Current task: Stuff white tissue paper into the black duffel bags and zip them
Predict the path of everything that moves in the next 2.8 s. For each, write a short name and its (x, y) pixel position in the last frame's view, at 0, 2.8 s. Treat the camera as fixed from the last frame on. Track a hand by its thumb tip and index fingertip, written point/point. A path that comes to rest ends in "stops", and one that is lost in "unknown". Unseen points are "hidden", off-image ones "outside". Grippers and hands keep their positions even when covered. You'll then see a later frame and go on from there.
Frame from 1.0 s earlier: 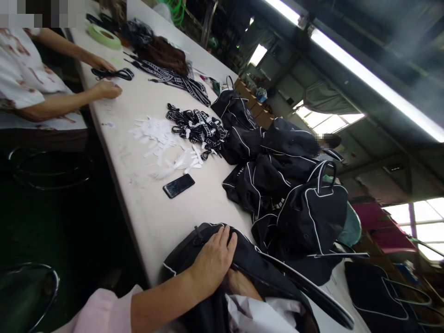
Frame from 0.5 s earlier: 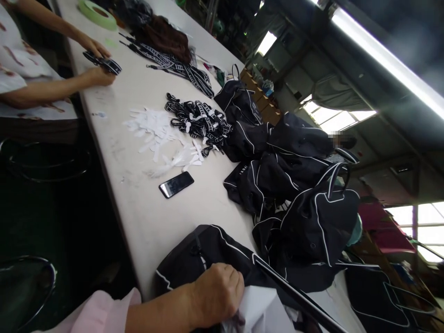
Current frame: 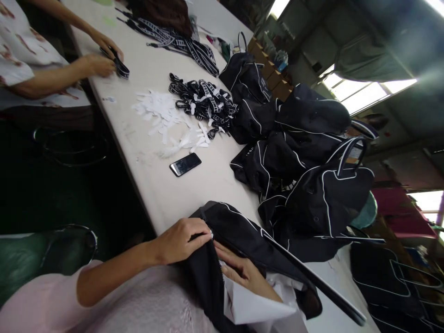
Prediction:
crumpled white tissue paper: (258, 301) (243, 279)
left hand: (213, 238)/(215, 243) (273, 278)/(285, 240)
right hand: (218, 269)/(208, 251) (250, 320)/(256, 280)

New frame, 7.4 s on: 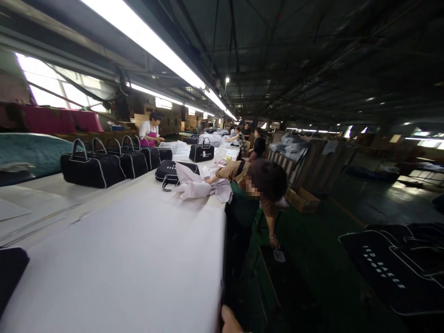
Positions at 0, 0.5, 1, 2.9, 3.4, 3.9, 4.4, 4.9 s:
large white tissue paper sheet: (132, 259) (125, 296) (164, 315) hidden (210, 291) (177, 317) outside outside

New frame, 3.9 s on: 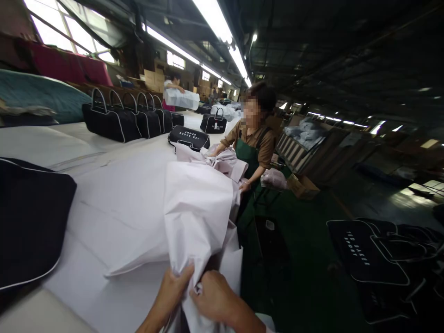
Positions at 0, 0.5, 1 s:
large white tissue paper sheet: (194, 236) (153, 263) (158, 286)
left hand: (194, 263)/(193, 260) (129, 283)/(134, 284) (114, 331)/(115, 320)
right hand: (191, 297)/(191, 294) (166, 280)/(162, 287) (156, 264)/(171, 240)

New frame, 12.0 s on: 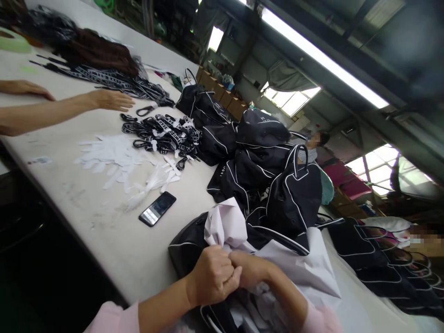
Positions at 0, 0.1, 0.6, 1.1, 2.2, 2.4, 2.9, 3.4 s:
black duffel bag with white piping: (225, 273) (226, 275) (233, 296) (231, 293) (226, 270) (227, 273) (225, 275) (233, 285)
large white tissue paper sheet: (264, 264) (266, 268) (288, 312) (301, 315) (282, 275) (284, 274) (280, 266) (293, 278)
left hand: (240, 268)/(228, 282) (241, 278)/(229, 293) (213, 229)/(216, 223) (225, 227)/(238, 224) (212, 230)/(214, 220) (192, 230)/(196, 220) (194, 225)/(196, 226) (210, 267)/(211, 268)
right hand: (231, 268)/(226, 268) (232, 244)/(229, 232) (237, 289)/(235, 267) (242, 289)/(245, 270) (225, 254)/(214, 242) (226, 260)/(222, 242) (203, 246)/(207, 253) (215, 257)/(209, 246)

